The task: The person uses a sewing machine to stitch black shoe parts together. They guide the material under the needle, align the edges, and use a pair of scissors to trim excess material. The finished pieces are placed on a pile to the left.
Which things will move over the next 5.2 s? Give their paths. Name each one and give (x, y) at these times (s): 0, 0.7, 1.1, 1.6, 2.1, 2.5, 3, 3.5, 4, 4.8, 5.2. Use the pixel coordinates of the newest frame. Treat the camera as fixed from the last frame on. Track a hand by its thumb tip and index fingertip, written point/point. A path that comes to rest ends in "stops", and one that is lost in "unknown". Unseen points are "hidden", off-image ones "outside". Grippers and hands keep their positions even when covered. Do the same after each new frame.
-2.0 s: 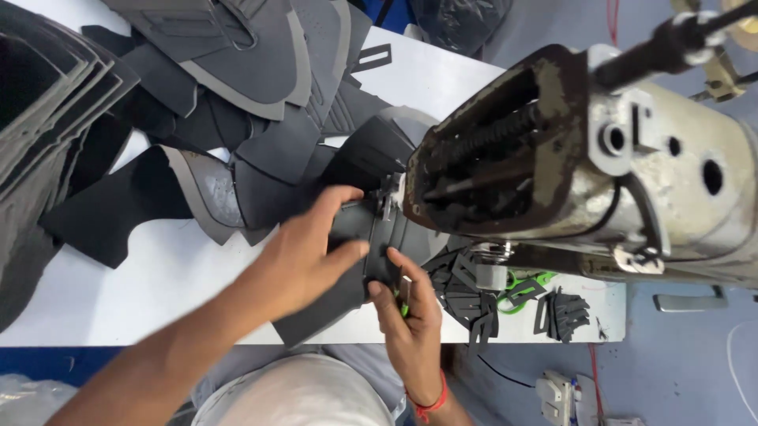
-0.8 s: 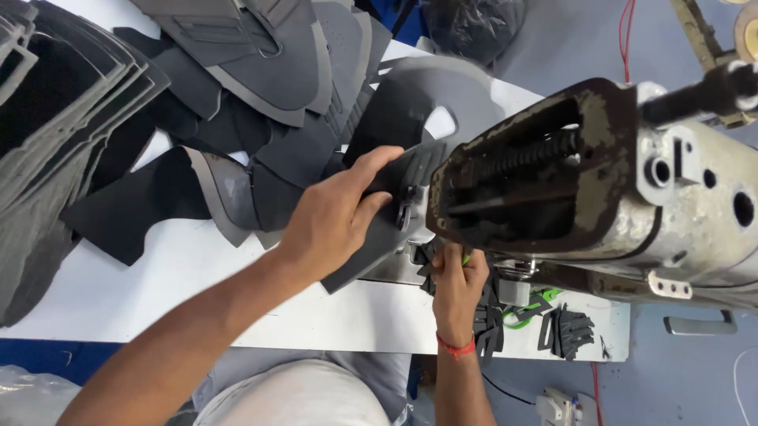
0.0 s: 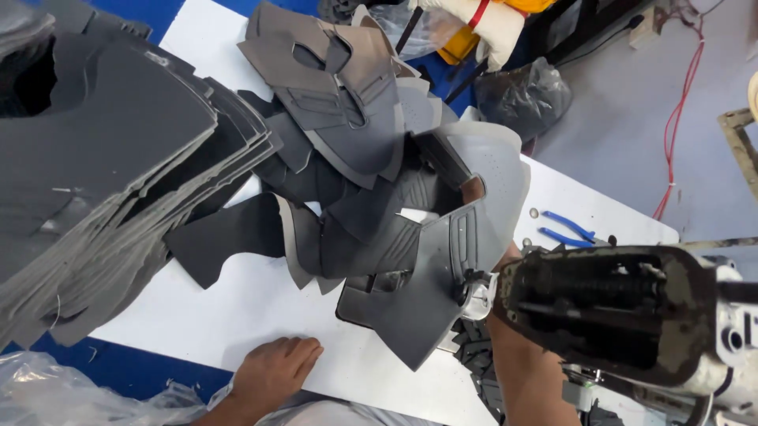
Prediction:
green-handled thread snips: hidden hidden (527, 356) (454, 423) (468, 403) (481, 414) outside outside outside outside outside
black shoe upper with grey edge: (450, 231) (450, 231) (450, 231) (450, 231) (450, 231) (461, 242) stops
black shoe upper with grey edge: (89, 130) (89, 130) (89, 130) (89, 130) (89, 130) (89, 130) (89, 130) (89, 130) (89, 130) (327, 367) outside
small black slotted strip: hidden hidden (509, 332) (423, 381) (429, 386) (439, 394) (414, 419) outside hidden hidden hidden
small black slotted strip: hidden hidden hidden hidden hidden hidden hidden hidden (385, 418) (452, 391) outside
left hand: (317, 357)/(312, 347) (320, 344)/(312, 341) (321, 352)/(313, 348) (401, 394)/(417, 374) (407, 404)/(405, 383) (389, 274)/(384, 294) (388, 422)/(391, 407) outside (42, 356)/(61, 313) unknown
right hand: (475, 189)/(473, 184) (525, 178)/(527, 175) (511, 330)/(515, 323) (433, 402)/(438, 394) (436, 397)/(438, 378) (453, 404)/(454, 385) outside/(485, 407) outside outside/(383, 420) (449, 419)/(453, 409) outside

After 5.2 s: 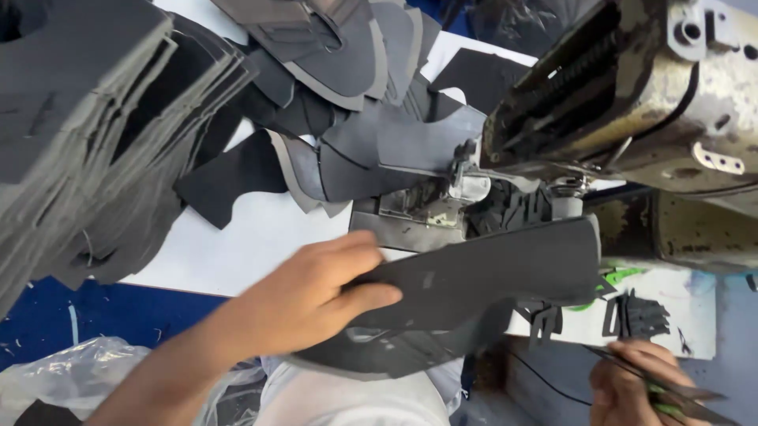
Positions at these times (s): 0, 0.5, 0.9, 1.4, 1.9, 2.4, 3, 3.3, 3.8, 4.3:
green-handled thread snips: (675, 405) (498, 343) (477, 325) (502, 320) (491, 316) (479, 320) (473, 309) (473, 289) (477, 257) (481, 237)
black shoe upper with grey edge: (438, 302) (430, 295) (425, 303) (429, 300) (426, 294) (434, 292) (426, 292) (423, 276) (410, 254) (408, 248)
small black slotted strip: (634, 368) (447, 305) (431, 292) (427, 290) (425, 287) (427, 289) (423, 288) (423, 267) (421, 236) (429, 199)
left hand: (391, 297)/(359, 284) (421, 280)/(425, 245) (430, 295)/(432, 255) (427, 288)/(431, 258) (425, 285)/(419, 252) (433, 292)/(427, 250) (442, 261)/(432, 254) (441, 232)/(435, 225) (437, 198)/(427, 196) (444, 196)/(431, 160)
right hand: (620, 361)/(622, 354) (462, 334)/(484, 302) (440, 319)/(458, 290) (480, 309)/(473, 295) (465, 308)/(457, 298) (442, 314)/(448, 305) (438, 306)/(441, 280) (438, 286)/(442, 260) (438, 250)/(444, 227) (443, 231)/(446, 218)

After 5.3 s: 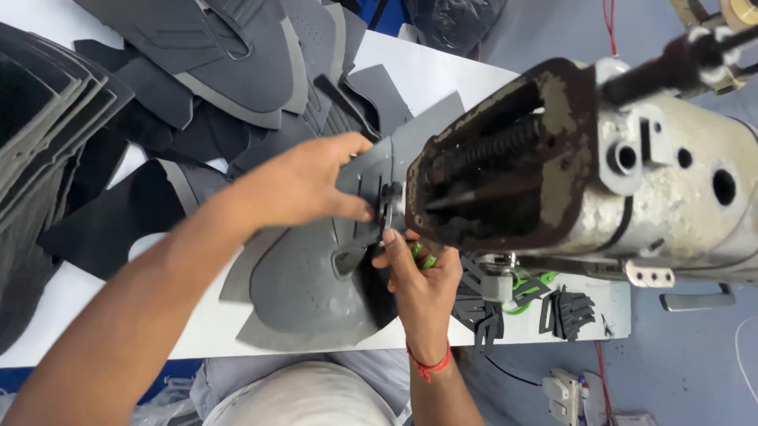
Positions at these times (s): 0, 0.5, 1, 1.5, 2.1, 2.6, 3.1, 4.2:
green-handled thread snips: (423, 252) (481, 404) (402, 367) hidden hidden (331, 287) hidden (431, 293)
black shoe upper with grey edge: (355, 112) (355, 112) (355, 112) (355, 112) (265, 222) (187, 180) (135, 166) (234, 74)
black shoe upper with grey edge: (349, 237) (373, 208) (372, 201) (367, 219) (367, 219) (367, 219) (367, 219) (366, 226)
small black slotted strip: (371, 207) (354, 194) (353, 190) (354, 218) (354, 218) (354, 218) (354, 218) (365, 244)
left hand: (368, 219)/(373, 167) (372, 222)/(341, 179) (364, 213)/(335, 186) (271, 119)/(283, 117) (303, 184)/(311, 170) (261, 239)/(252, 215) (248, 228)/(251, 190) (375, 284)/(364, 217)
right hand: (393, 234)/(405, 232) (449, 384)/(465, 376) (375, 357)/(376, 350) (464, 270)/(466, 259) (458, 258)/(448, 240) (323, 294)/(325, 285) (302, 295)/(293, 308) (408, 283)/(423, 248)

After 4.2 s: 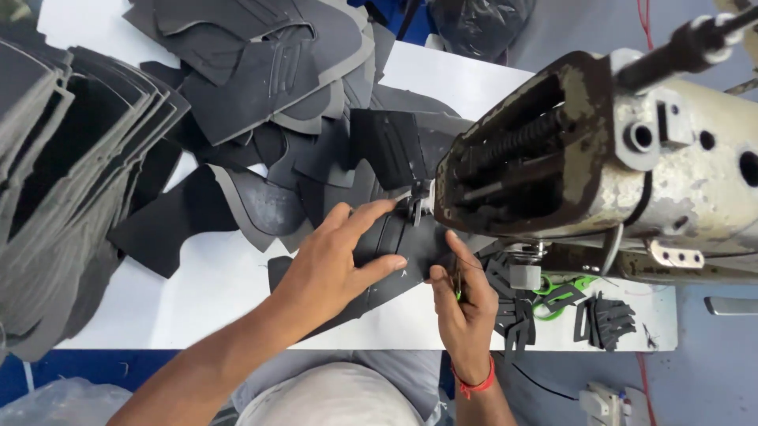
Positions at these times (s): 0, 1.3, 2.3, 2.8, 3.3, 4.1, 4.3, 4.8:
green-handled thread snips: (456, 282) (508, 285) (468, 263) (470, 250) (478, 260) (492, 277) (496, 282) (437, 300)
black shoe upper with grey edge: (391, 219) (355, 192) (379, 258) (381, 247) (386, 216) (395, 193) (405, 205) (377, 226)
small black slotted strip: (391, 233) hidden (412, 240) (416, 227) (418, 184) (427, 224) (429, 237) (409, 247)
left hand: (400, 268)/(390, 204) (390, 242)/(374, 268) (389, 259)/(381, 206) (394, 234)/(384, 184) (397, 194)/(396, 143) (405, 252)/(393, 224) (405, 257)/(396, 228) (389, 220)/(388, 205)
right hand: (433, 271)/(448, 237) (481, 254)/(489, 241) (437, 251)/(444, 223) (443, 238)/(443, 237) (457, 229)/(445, 205) (491, 246)/(493, 231) (466, 269)/(479, 267) (404, 293)/(420, 253)

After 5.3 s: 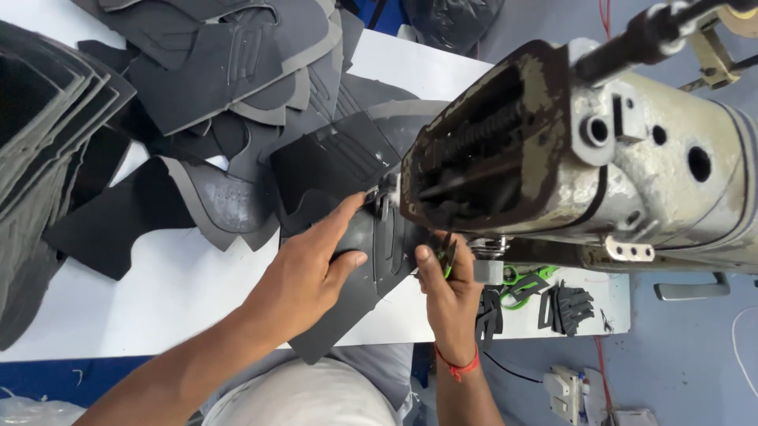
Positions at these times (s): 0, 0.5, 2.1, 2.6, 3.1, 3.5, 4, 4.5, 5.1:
green-handled thread snips: (447, 258) (445, 246) hidden (520, 274) (526, 319) outside (434, 374) (431, 369) (451, 353)
black shoe upper with grey edge: (361, 219) (351, 195) (368, 139) stops
black shoe upper with grey edge: hidden hidden outside outside (8, 291) (443, 366) (384, 341) (384, 342) (385, 334)
small black slotted strip: (388, 243) (384, 217) (386, 151) stops
small black slotted strip: hidden hidden hidden (488, 266) (495, 285) (642, 378) (392, 344) (384, 339) (383, 340)
left hand: (362, 258)/(356, 196) (359, 220)/(363, 163) unknown
right hand: (422, 253)/(432, 234) (422, 228)/(421, 227) (491, 200)/(489, 194) (485, 267)/(498, 246) (499, 305)/(501, 301) (614, 384)/(609, 391) (404, 363)/(416, 346) (406, 356)/(412, 341) (429, 343)/(426, 326)

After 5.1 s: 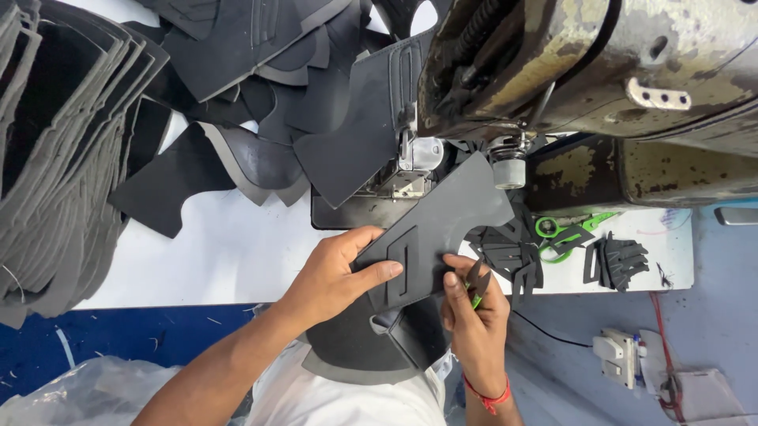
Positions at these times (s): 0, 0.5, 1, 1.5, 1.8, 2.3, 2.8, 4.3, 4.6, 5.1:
green-handled thread snips: (476, 286) (445, 294) (436, 274) (424, 223) (425, 215) (430, 199) (432, 182) (411, 306) (403, 307) hidden
black shoe upper with grey edge: (379, 80) (379, 80) (379, 80) (379, 80) (379, 80) (379, 80) (379, 80) (275, 64) (282, 56) (272, 97)
black shoe upper with grey edge: (409, 278) (410, 278) (391, 258) (364, 223) (362, 215) (362, 200) (364, 183) (400, 158) stops
small black slotted strip: (403, 266) (403, 269) (390, 256) (374, 216) (379, 205) (384, 163) (384, 151) (372, 141) stops
left hand: (399, 269)/(395, 249) (399, 270)/(387, 233) (391, 221)/(384, 195) (375, 162)/(369, 158) (377, 150)/(367, 145) (387, 157)/(366, 106) (388, 147)/(370, 79) (324, 148)/(316, 126) (342, 136)/(282, 79) (282, 167)/(276, 145)
right hand: (452, 277)/(449, 261) (416, 292)/(416, 264) (403, 270)/(405, 240) (391, 219)/(395, 189) (391, 209)/(394, 183) (397, 192)/(418, 186) (401, 174)/(421, 166) (382, 306)/(383, 297) (375, 303)/(376, 296) (323, 182)/(323, 202)

